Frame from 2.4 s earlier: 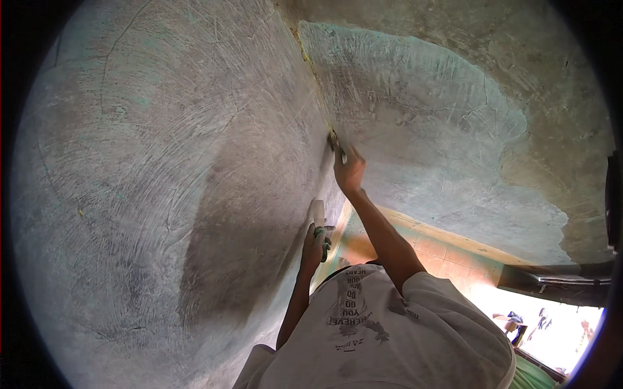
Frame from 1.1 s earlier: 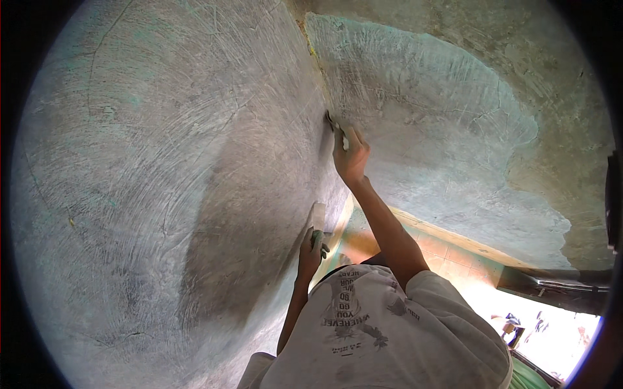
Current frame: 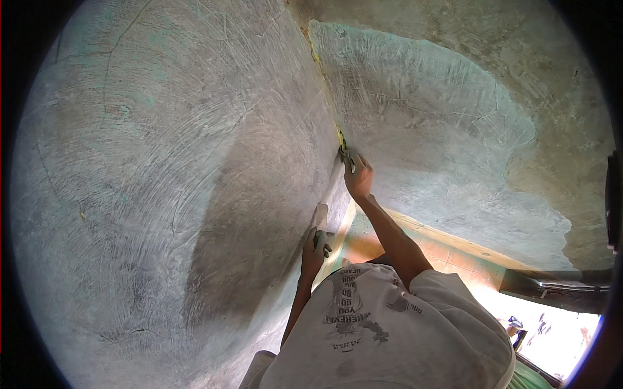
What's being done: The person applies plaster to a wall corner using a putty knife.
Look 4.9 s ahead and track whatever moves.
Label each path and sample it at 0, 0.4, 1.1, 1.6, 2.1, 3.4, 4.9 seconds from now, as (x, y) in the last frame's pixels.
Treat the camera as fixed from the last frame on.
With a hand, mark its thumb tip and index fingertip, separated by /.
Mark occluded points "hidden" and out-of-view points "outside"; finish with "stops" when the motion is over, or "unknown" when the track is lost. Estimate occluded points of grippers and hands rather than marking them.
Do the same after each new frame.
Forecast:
green-handled putty knife: (320, 229) (319, 232) (319, 230) (322, 230) (321, 229) (321, 231) (321, 247)
small dark folded sandpaper pad: (345, 155) (339, 157) (333, 133) (339, 140) (343, 151) (345, 153) (339, 150)
left hand: (325, 237)/(326, 236) (323, 238)/(324, 235) (323, 236)/(324, 236) (326, 234)/(327, 233) (326, 235)/(327, 233) (325, 237)/(326, 237) (323, 254)/(325, 253)
right hand: (347, 156)/(347, 148) (342, 159)/(342, 154) (341, 143)/(341, 139) (342, 144)/(343, 138) (347, 151)/(346, 144) stops

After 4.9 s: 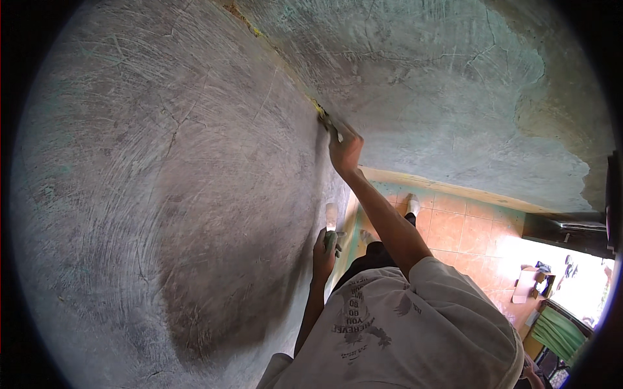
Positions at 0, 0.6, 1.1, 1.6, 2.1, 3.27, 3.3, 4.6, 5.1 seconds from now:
small dark folded sandpaper pad: (327, 123) (314, 115) (324, 119) (325, 121) (336, 131) (325, 118) (327, 120) (323, 118) (334, 134)
right hand: (333, 126)/(332, 117) (325, 124)/(325, 114) (329, 126)/(328, 120) (333, 127)/(335, 123) (337, 134)/(338, 130) (326, 126)/(329, 120) (328, 128)/(331, 122) (323, 125)/(327, 119) (334, 133)/(334, 129)

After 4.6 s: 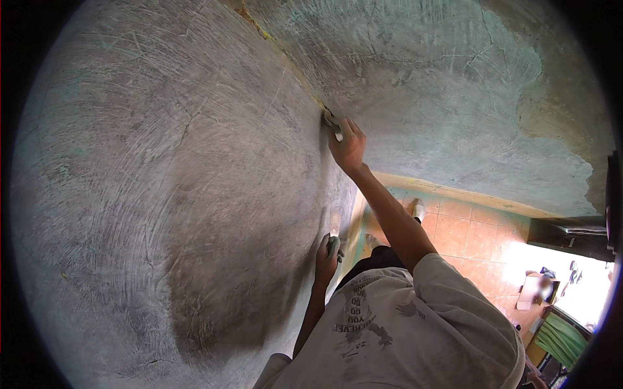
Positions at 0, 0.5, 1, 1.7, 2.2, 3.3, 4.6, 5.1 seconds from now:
green-handled putty knife: (333, 236) (333, 232) (330, 232) (335, 228) (349, 210) (424, 190) (425, 177) (425, 168)
small dark folded sandpaper pad: (330, 121) (341, 136) (338, 126) (337, 128) (362, 181) (392, 209) (324, 120) (333, 120)
left hand: (338, 241)/(339, 240) (338, 238)/(340, 238) (335, 236)/(336, 238) (340, 233)/(342, 233) (357, 218)/(353, 210) (410, 210)/(402, 218) (336, 123)/(325, 120) (343, 126)/(331, 121)
right hand: (330, 127)/(334, 121) (341, 135)/(341, 131) (338, 126)/(339, 120) (339, 130)/(342, 130) (363, 180)/(363, 172) (425, 168)/(422, 173) (412, 168)/(406, 172) (414, 164)/(410, 167)

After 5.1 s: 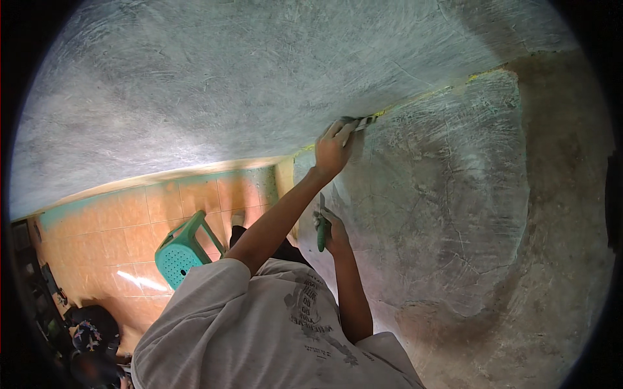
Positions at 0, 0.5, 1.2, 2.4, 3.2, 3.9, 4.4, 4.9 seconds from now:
small dark folded sandpaper pad: (357, 124) (362, 122) (356, 120) (358, 119) (362, 118) (328, 136) stops
left hand: (351, 135)/(356, 122) (361, 136)/(364, 124) (359, 130)/(361, 121) (360, 129)/(361, 124) (358, 130)/(361, 122) (333, 141)/(335, 134) stops

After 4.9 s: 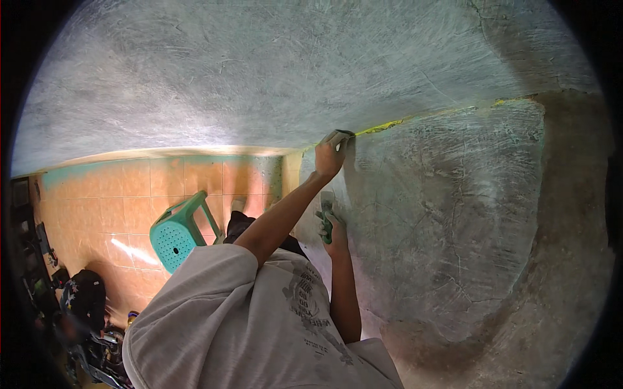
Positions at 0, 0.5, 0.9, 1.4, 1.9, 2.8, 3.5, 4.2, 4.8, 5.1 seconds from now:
small dark folded sandpaper pad: (345, 135) (349, 134) (344, 135) (349, 133) (359, 130) (378, 125) (357, 130) (381, 126) (382, 124) (352, 131)
left hand: (351, 140)/(353, 135) (350, 139)/(353, 133) (350, 138)/(353, 133) (351, 137)/(353, 132) (362, 136)/(366, 130) (378, 133)/(381, 126) (358, 135)/(362, 129) (378, 135)/(382, 128) (378, 135)/(382, 128) (357, 136)/(359, 131)

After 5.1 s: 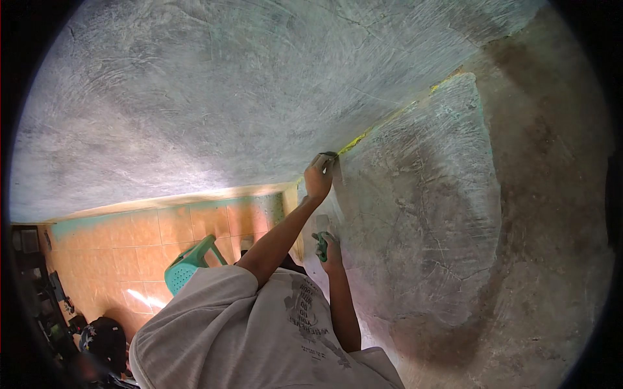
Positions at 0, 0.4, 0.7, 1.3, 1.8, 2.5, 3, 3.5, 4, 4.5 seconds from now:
green-handled putty knife: (322, 237) (322, 237) (322, 239) (313, 252) (313, 263) (312, 271) (307, 266) (311, 265) (312, 257) (310, 255)
small dark folded sandpaper pad: (331, 157) (354, 144) (346, 151) (337, 152) (329, 160) (328, 165) (324, 163) (328, 160) (329, 160) (336, 155)
left hand: (336, 159)/(337, 155) (355, 152)/(357, 145) (342, 154)/(344, 149) (336, 153)/(338, 148) (330, 162)/(330, 158) (328, 169)/(329, 162) (328, 166)/(329, 161) (332, 163)/(332, 157) (332, 164)/(334, 159) (341, 160)/(341, 155)
right hand: (324, 234)/(320, 233) (324, 234)/(321, 233) (321, 235)/(317, 234) (314, 248)/(310, 246) (314, 262)/(310, 262) (310, 269)/(305, 270) (306, 263)/(302, 265) (310, 262)/(305, 263) (311, 255)/(308, 255) (310, 253)/(307, 253)

